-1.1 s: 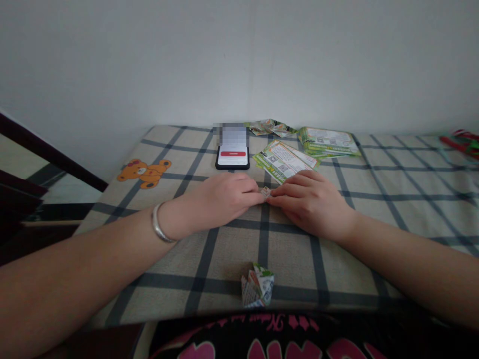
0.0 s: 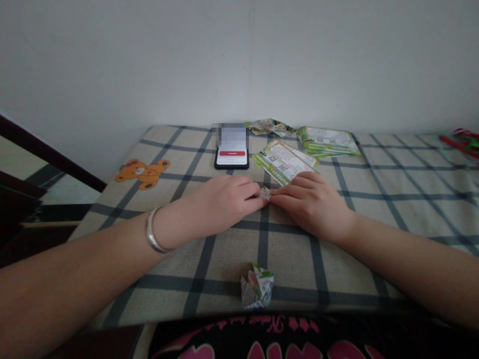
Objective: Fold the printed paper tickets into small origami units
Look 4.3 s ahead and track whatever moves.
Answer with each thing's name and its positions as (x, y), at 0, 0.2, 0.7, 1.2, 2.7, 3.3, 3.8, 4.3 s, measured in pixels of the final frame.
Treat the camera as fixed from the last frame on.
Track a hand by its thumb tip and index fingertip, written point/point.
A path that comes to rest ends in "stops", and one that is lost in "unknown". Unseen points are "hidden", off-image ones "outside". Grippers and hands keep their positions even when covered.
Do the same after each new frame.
left hand: (253, 206)/(259, 203) (251, 208)/(260, 203) (250, 208)/(258, 205) (249, 208)/(253, 206) (248, 209)/(248, 208) (256, 202)/(259, 195) (257, 199)/(263, 197) (261, 199)/(268, 195)
right hand: (278, 202)/(271, 201) (279, 206)/(272, 202) (280, 205)/(273, 204) (283, 204)/(276, 206) (289, 200)/(282, 204) (281, 199)/(273, 193) (281, 203)/(270, 201) (280, 207)/(274, 199)

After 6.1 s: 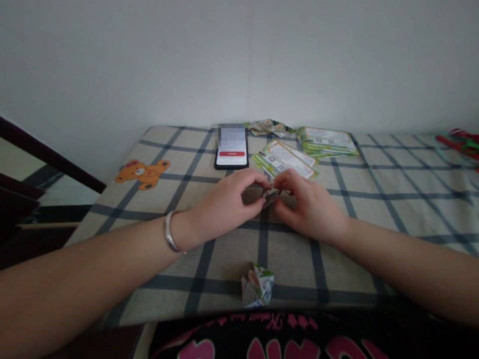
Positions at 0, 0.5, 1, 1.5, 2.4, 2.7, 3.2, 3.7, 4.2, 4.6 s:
small folded paper origami unit: (270, 196) (266, 196) (265, 200) (264, 203) (264, 207) (264, 206) (263, 203) (265, 203) (269, 203) (271, 202)
left hand: (263, 198)/(269, 189) (259, 197)/(268, 187) (262, 203)/(264, 193) (259, 208)/(264, 198) (254, 207)/(265, 206) (255, 206)/(262, 211) (258, 205)/(265, 193) (259, 207)/(265, 193) (261, 209)/(269, 195) (263, 206)/(269, 202)
right hand: (279, 202)/(275, 191) (279, 194)/(272, 192) (269, 202)/(270, 195) (268, 201)/(269, 199) (276, 210)/(266, 210) (275, 215)/(268, 214) (274, 213)/(270, 213) (268, 212)/(271, 199) (270, 214)/(266, 207) (270, 207)/(270, 206)

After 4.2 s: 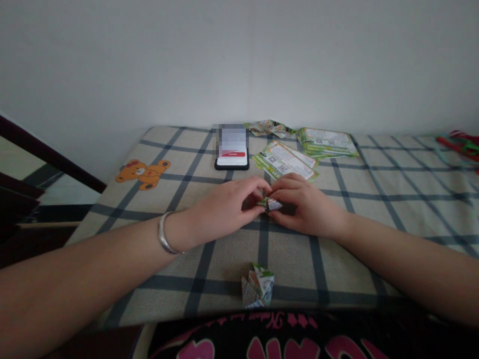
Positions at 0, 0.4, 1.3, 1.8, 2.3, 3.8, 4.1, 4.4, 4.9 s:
left hand: (261, 209)/(270, 195) (264, 207)/(270, 203) (273, 210)/(262, 212) (269, 207)/(255, 209) (268, 210)/(260, 203) (260, 199)/(260, 199) (260, 199)/(265, 188) (258, 197)/(263, 185) (253, 199)/(264, 186)
right hand: (270, 215)/(267, 208) (271, 208)/(271, 206) (270, 214)/(273, 212) (270, 209)/(270, 210) (275, 204)/(273, 207) (279, 203)/(274, 204) (278, 201)/(276, 203) (281, 202)/(281, 201) (294, 201)/(290, 191)

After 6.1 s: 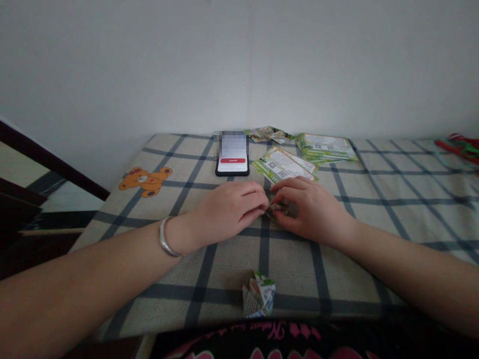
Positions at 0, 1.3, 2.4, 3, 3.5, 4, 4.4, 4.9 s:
left hand: (263, 211)/(264, 211) (268, 212)/(267, 213) (261, 205)/(261, 206) (257, 211)/(257, 202) (263, 211)/(253, 205) (265, 211)/(249, 206) stops
right hand: (277, 211)/(274, 208) (273, 212)/(271, 215) (284, 213)/(281, 209) (285, 215)/(281, 213) (276, 213)/(286, 211) (272, 213)/(284, 211) (272, 212)/(282, 210) (271, 212)/(280, 209)

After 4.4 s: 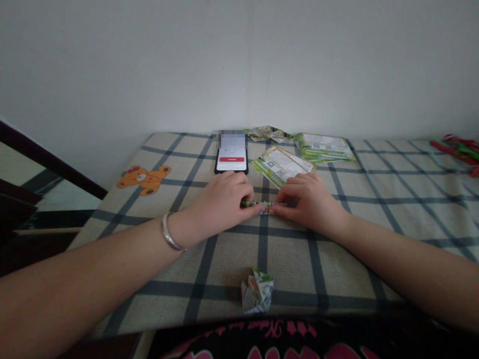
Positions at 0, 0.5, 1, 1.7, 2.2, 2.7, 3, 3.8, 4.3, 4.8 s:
small folded paper origami unit: (266, 207) (267, 207) (266, 209) (266, 209) (268, 206) (268, 205) (273, 204) (269, 200) (272, 198) (294, 141)
left hand: (263, 209)/(247, 204) (263, 210)/(247, 203) (260, 210)/(260, 212) (243, 212)/(247, 218) (246, 215)/(243, 216) (254, 215)/(249, 217) (258, 210)/(255, 202) (263, 205)/(259, 199) (262, 201)/(255, 202) (246, 184)/(256, 170)
right hand: (270, 209)/(280, 207) (270, 210)/(278, 206) (273, 217)/(266, 217) (284, 218)/(280, 219) (292, 215)/(285, 219) (278, 204)/(272, 195) (277, 213)/(276, 201) (276, 208)/(276, 203) (281, 202)/(277, 199) (304, 150)/(303, 143)

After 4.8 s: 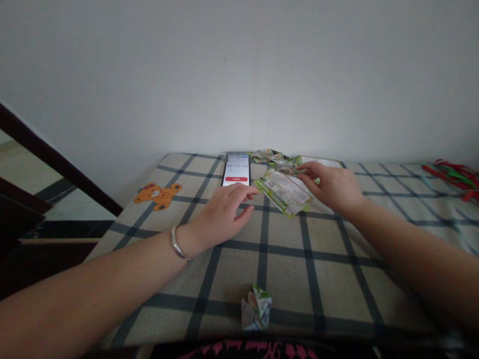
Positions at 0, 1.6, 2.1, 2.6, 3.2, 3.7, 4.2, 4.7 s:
small folded paper origami unit: (290, 171) (266, 165) stops
green and white printed paper ticket: (283, 190) (286, 192) (284, 192) (281, 195) (286, 214) (286, 213) (282, 211) (281, 218)
left hand: (250, 207)/(258, 195) (258, 219)/(260, 216) (257, 219)/(260, 216) (257, 219)/(263, 213) (258, 221)/(265, 212) (257, 223)/(266, 201) (258, 222)/(267, 202) (263, 229)/(266, 205)
right hand: (299, 178)/(299, 172) (297, 213)/(284, 202) (297, 210)/(285, 200) (295, 215)/(287, 219) (286, 235)/(283, 229) (280, 215)/(291, 215) (273, 208)/(276, 203) (271, 218)/(270, 204)

